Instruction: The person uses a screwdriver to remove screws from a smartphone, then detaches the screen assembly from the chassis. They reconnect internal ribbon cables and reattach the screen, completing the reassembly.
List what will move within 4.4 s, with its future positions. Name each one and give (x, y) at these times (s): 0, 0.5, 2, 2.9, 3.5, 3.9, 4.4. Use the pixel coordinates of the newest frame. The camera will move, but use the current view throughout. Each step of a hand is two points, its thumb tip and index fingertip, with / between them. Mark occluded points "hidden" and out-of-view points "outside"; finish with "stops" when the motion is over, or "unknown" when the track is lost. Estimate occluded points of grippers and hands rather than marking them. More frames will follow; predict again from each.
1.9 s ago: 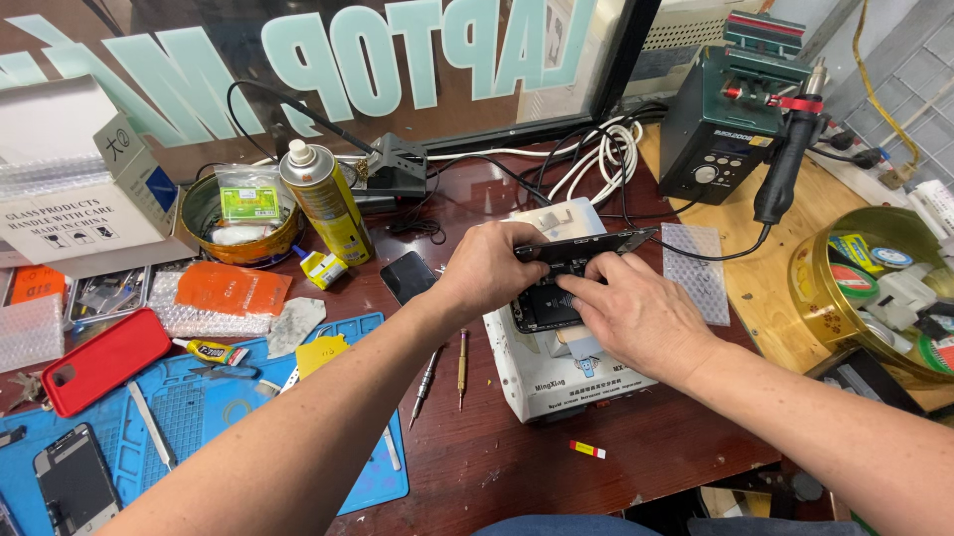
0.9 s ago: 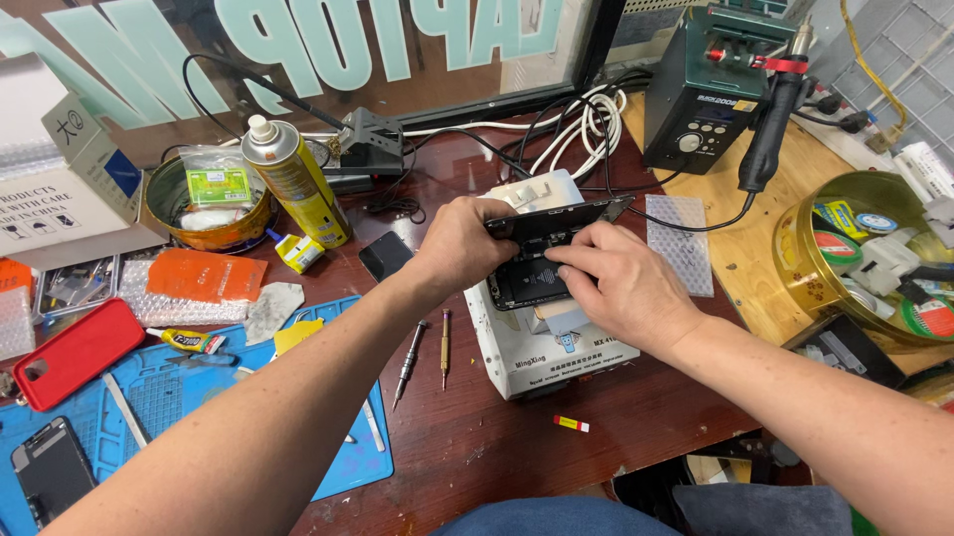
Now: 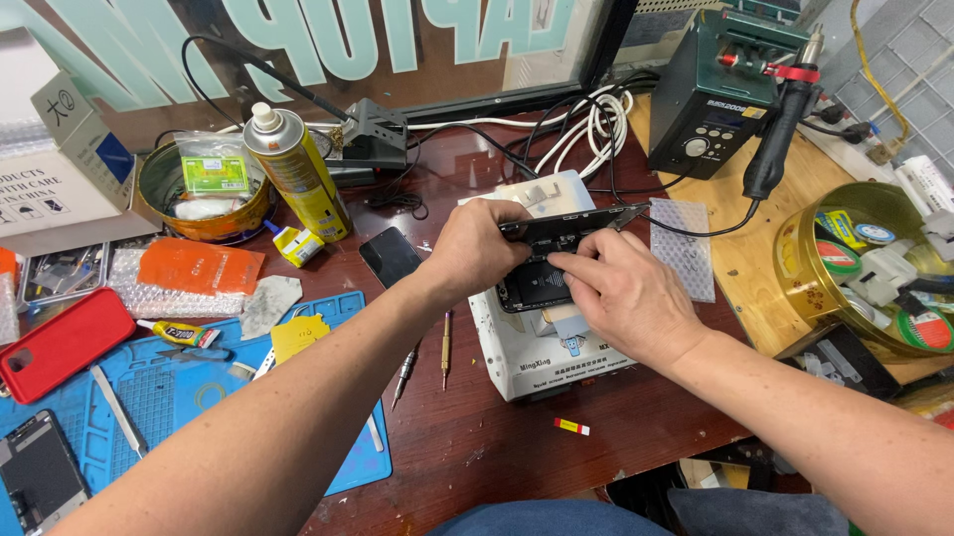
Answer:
left hand: (523, 251)/(533, 231) (523, 250)/(533, 229) (552, 214)/(533, 229) (548, 200)/(534, 237) (550, 199)/(536, 234) (551, 197)/(533, 233) (544, 189)/(533, 229)
right hand: (573, 284)/(555, 263) (563, 278)/(552, 262) (592, 285)/(587, 269) (587, 277)/(578, 259) stops

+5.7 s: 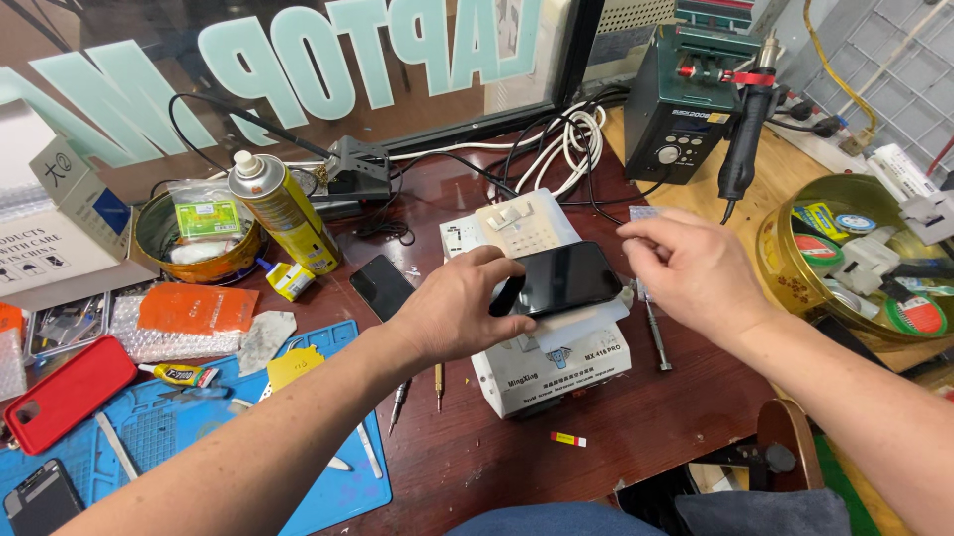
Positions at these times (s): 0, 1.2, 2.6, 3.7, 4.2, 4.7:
black smartphone with loose screen: (558, 280) (543, 285) (489, 230) (478, 217) (475, 227) (474, 233)
left hand: (529, 331)/(519, 274) (489, 300)/(494, 298) (407, 179)/(534, 187) (413, 166)/(517, 181) (409, 179)/(511, 194) (402, 180)/(509, 192)
right hand: (632, 248)/(627, 236) (587, 319)/(542, 235) (537, 198)/(525, 161) (525, 189)/(515, 164) (518, 199)/(507, 169) (512, 203)/(500, 174)

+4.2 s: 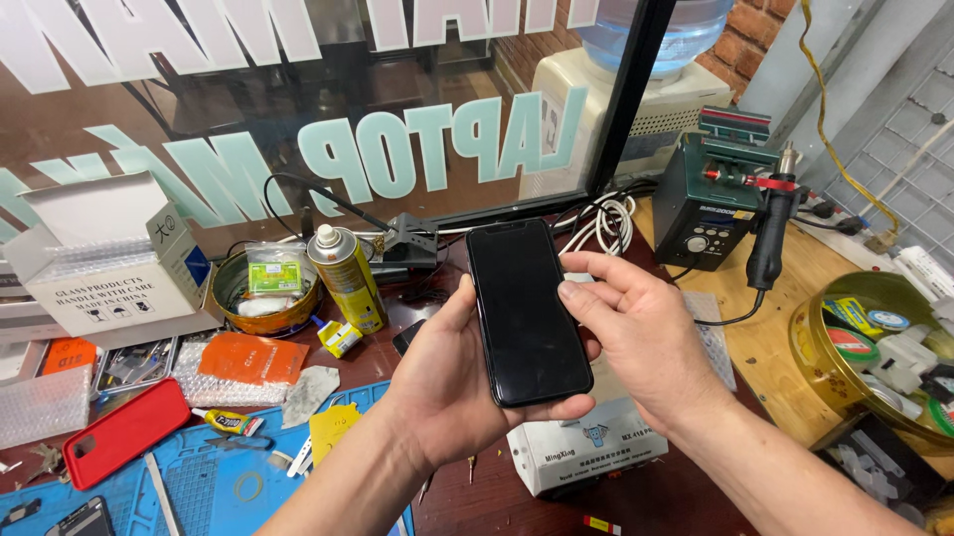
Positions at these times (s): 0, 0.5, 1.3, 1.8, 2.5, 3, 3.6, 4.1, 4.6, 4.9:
black smartphone with loose screen: (528, 313) (526, 317) (529, 317) (528, 317) (530, 308) (533, 302) (536, 292) (528, 280) (517, 280) (502, 299)
left hand: (473, 268)/(563, 287) (467, 269)/(560, 285) (468, 271)/(563, 286) (471, 268)/(564, 285) (476, 260)/(569, 277) (474, 252)/(573, 266) (497, 263)/(562, 266) (463, 234)/(524, 251) (511, 278)/(519, 261) (483, 245)/(502, 258)
right hand: (567, 290)/(555, 261) (561, 293)/(548, 266) (564, 291)/(550, 267) (565, 291)/(551, 267) (570, 284)/(554, 262) (575, 276)/(556, 254) (513, 337)/(549, 229) (604, 279)/(555, 247) (586, 313)/(553, 243) (562, 336)/(527, 254)

